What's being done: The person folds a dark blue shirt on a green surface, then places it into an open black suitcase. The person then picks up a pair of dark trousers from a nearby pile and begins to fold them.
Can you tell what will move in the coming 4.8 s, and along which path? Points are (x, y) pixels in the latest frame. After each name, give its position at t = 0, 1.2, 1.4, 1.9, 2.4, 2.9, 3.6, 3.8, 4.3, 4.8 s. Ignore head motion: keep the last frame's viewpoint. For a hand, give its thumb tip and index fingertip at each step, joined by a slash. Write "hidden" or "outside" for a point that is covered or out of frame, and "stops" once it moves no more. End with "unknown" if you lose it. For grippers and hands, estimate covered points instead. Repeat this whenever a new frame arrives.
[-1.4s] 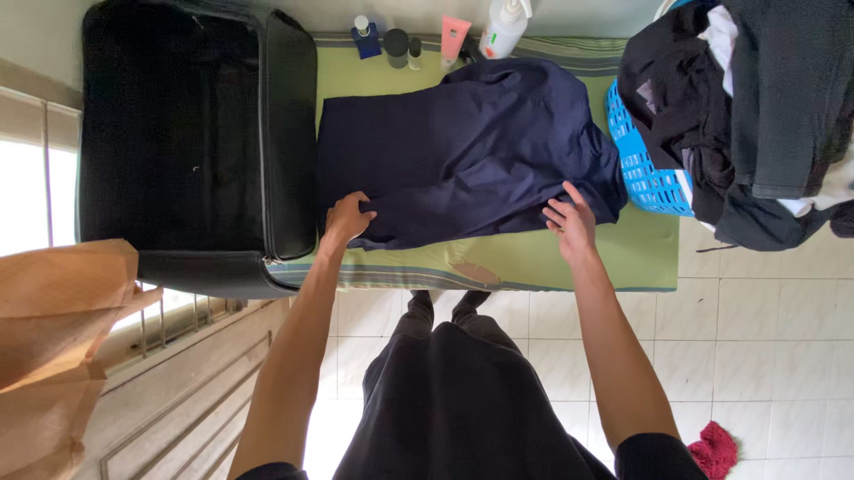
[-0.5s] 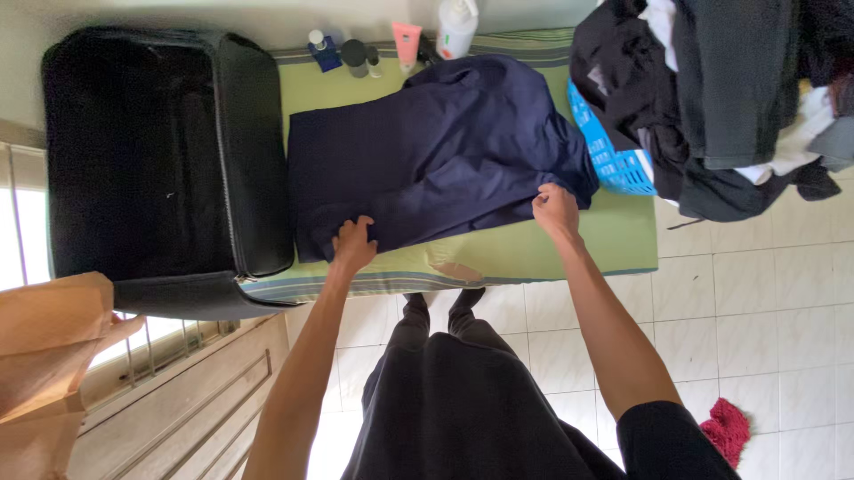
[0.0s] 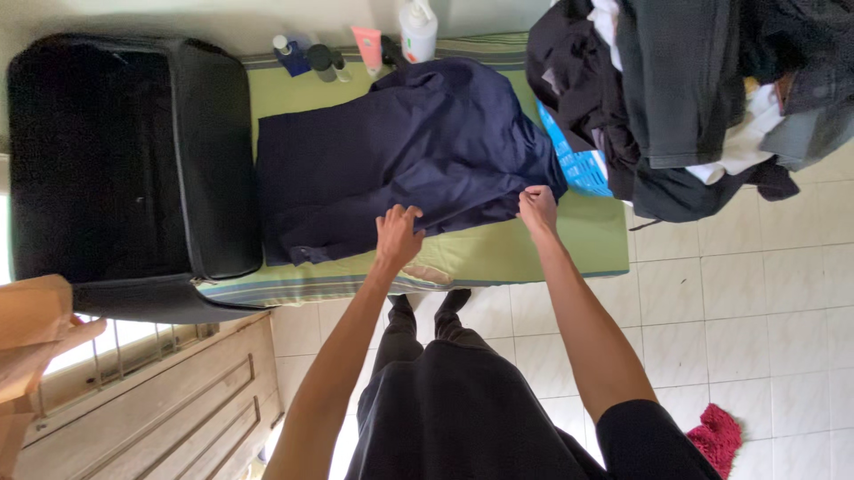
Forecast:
dark blue shirt: (408, 165) (418, 163) (418, 160) (410, 160) (407, 159) (394, 167) stops
left hand: (423, 232)/(419, 212) (445, 233)/(448, 230) (439, 222)/(441, 207) (446, 217)/(445, 170) (395, 226)/(387, 197) (303, 260)/(271, 261) (285, 256)/(257, 247) (290, 262)/(256, 249) (296, 263)/(282, 270) (295, 249)/(291, 254)
right hand: (521, 192)/(526, 188) (539, 205)/(541, 190) (540, 210)/(542, 196) (506, 228)/(506, 194) (501, 226)/(502, 194) (496, 220)/(502, 213) (476, 226)/(481, 213) (483, 225)/(490, 206) (500, 203)/(501, 205) (501, 206)/(512, 210)

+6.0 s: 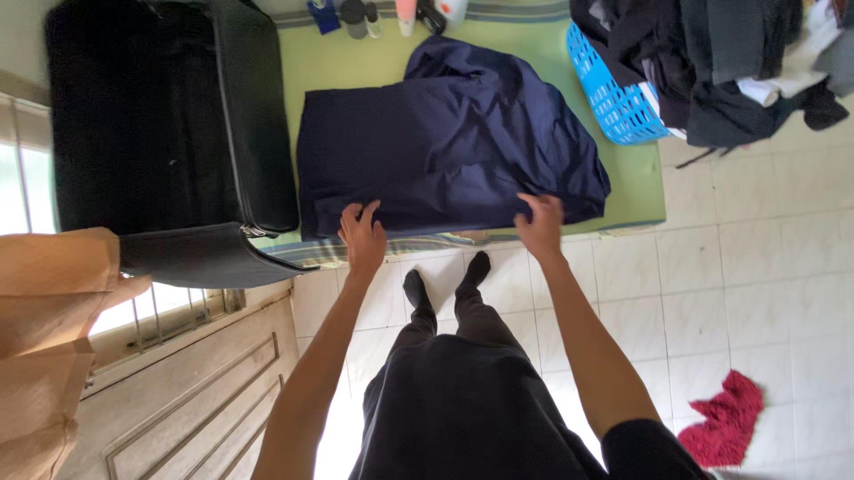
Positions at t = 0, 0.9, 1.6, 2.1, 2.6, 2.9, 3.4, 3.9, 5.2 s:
dark blue shirt: (451, 148) (467, 140) (476, 135) (477, 135) (466, 137) (460, 135) (451, 144) (459, 141) (464, 129)
left hand: (378, 227)/(376, 205) (496, 178)/(501, 160) (510, 164)/(510, 155) (515, 174)/(512, 156) (459, 190)/(455, 170) (406, 209)/(383, 184) (396, 223)/(364, 188) (425, 209)/(413, 182) (419, 86)/(409, 70)
right hand: (521, 217)/(522, 195) (561, 193)/(564, 180) (571, 186)/(575, 182) (564, 202)/(556, 176) (543, 214)/(538, 183) (495, 209)/(493, 175) (472, 227)/(466, 190) (521, 217)/(524, 189) (508, 84)/(507, 52)

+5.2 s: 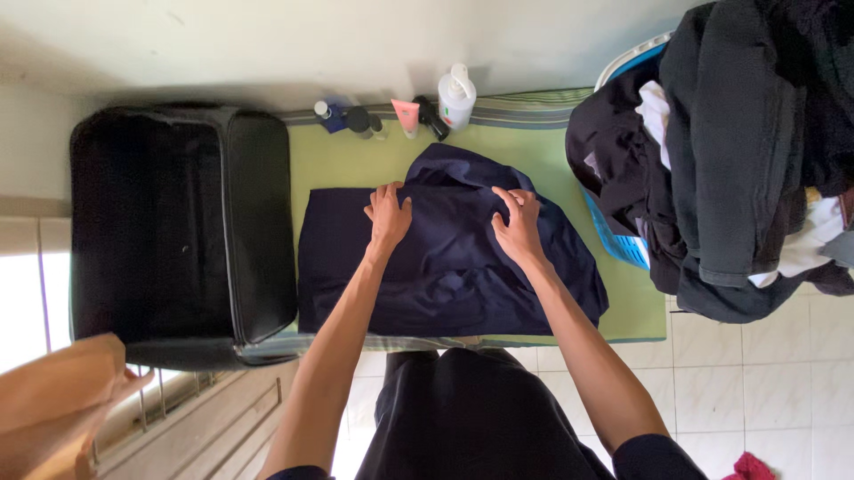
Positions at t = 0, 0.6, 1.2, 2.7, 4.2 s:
dark blue shirt: (451, 253) (446, 242) (451, 263) (457, 278) (445, 286)
left hand: (409, 204)/(400, 186) (410, 157)/(404, 150) (435, 216)/(439, 205) (426, 255)/(429, 250) (418, 334)/(414, 315)
right hand: (496, 216)/(495, 189) (499, 224)/(497, 199) (491, 219)/(492, 205) (534, 239)/(535, 241) (500, 303)/(512, 287)

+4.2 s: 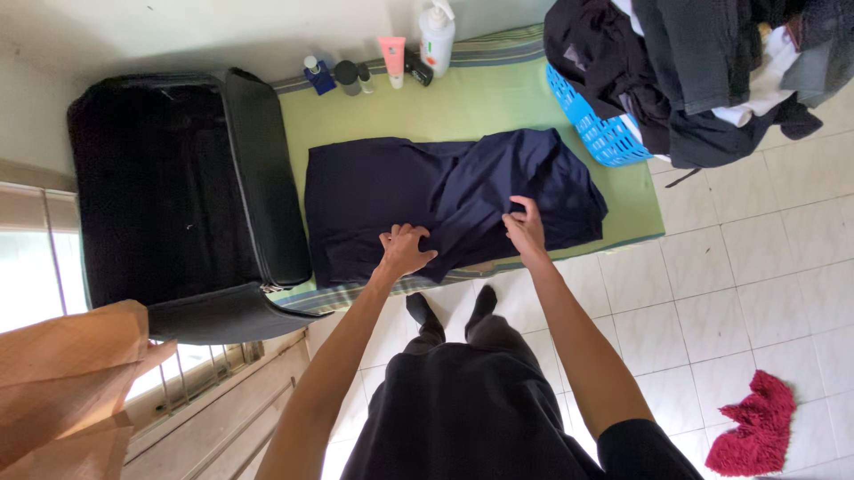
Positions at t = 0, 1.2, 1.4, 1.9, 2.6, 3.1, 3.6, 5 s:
left hand: (432, 255)/(425, 238) (452, 264)/(451, 257) (433, 248)/(433, 239) (374, 193)/(375, 173) (345, 171)/(347, 150) (353, 172)/(352, 148) (344, 188)/(352, 181) (515, 233)/(498, 228)
right hand: (504, 216)/(513, 200) (544, 218)/(549, 211) (532, 210)/(541, 200) (478, 192)/(488, 171) (485, 189)/(491, 167) (491, 183)/(491, 169) (490, 184)/(488, 174) (557, 162)/(564, 166)

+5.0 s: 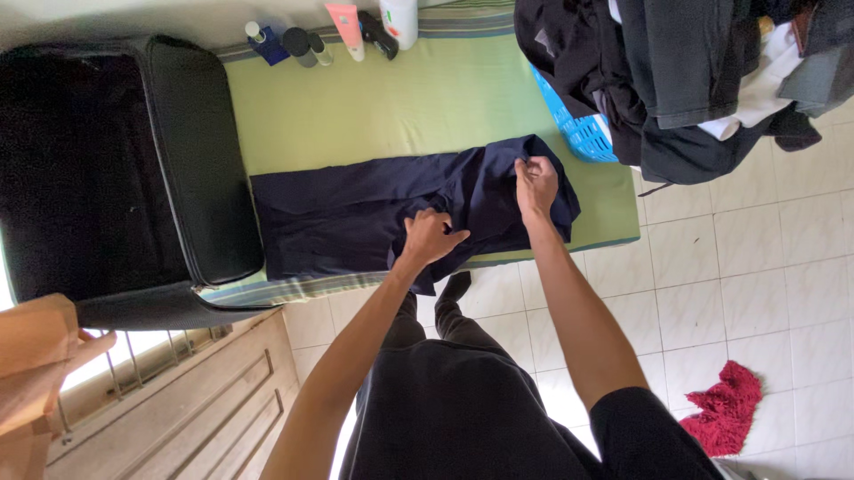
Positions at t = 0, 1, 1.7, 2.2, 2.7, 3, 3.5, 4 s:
left hand: (464, 236)/(448, 229) (438, 252)/(437, 237) (452, 218)/(434, 182) (448, 212)/(439, 214) (451, 220)/(442, 194) (455, 221)/(443, 186) (483, 238)/(488, 210) (504, 245)/(510, 211)
right hand: (517, 158)/(525, 162) (534, 191)/(544, 184) (536, 176)/(553, 156) (531, 167)/(536, 150) (531, 175)/(551, 149) (497, 197)/(516, 166) (525, 216)/(543, 184) (565, 233)/(574, 235)

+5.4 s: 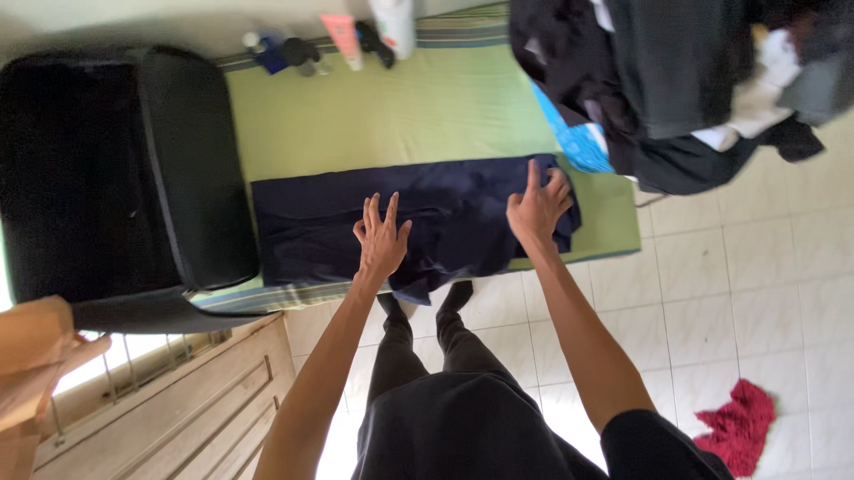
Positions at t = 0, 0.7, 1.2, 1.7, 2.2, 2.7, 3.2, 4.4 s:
dark blue shirt: (416, 223) (399, 223) (396, 222) (405, 217) (406, 218) (407, 219) (416, 212) (424, 227)
left hand: (408, 223)/(393, 194) (301, 241)/(287, 209) (371, 254)/(363, 234) (387, 249)/(386, 233) (326, 222)/(325, 210) (357, 262)/(356, 228) (383, 260)/(391, 244) (365, 236)/(364, 233)
right hand: (520, 196)/(533, 164) (408, 232)/(396, 200) (431, 239)/(440, 214) (473, 260)/(500, 243) (466, 223)/(484, 205) (447, 215)/(459, 189) (448, 219)/(450, 196) (484, 230)/(487, 218)

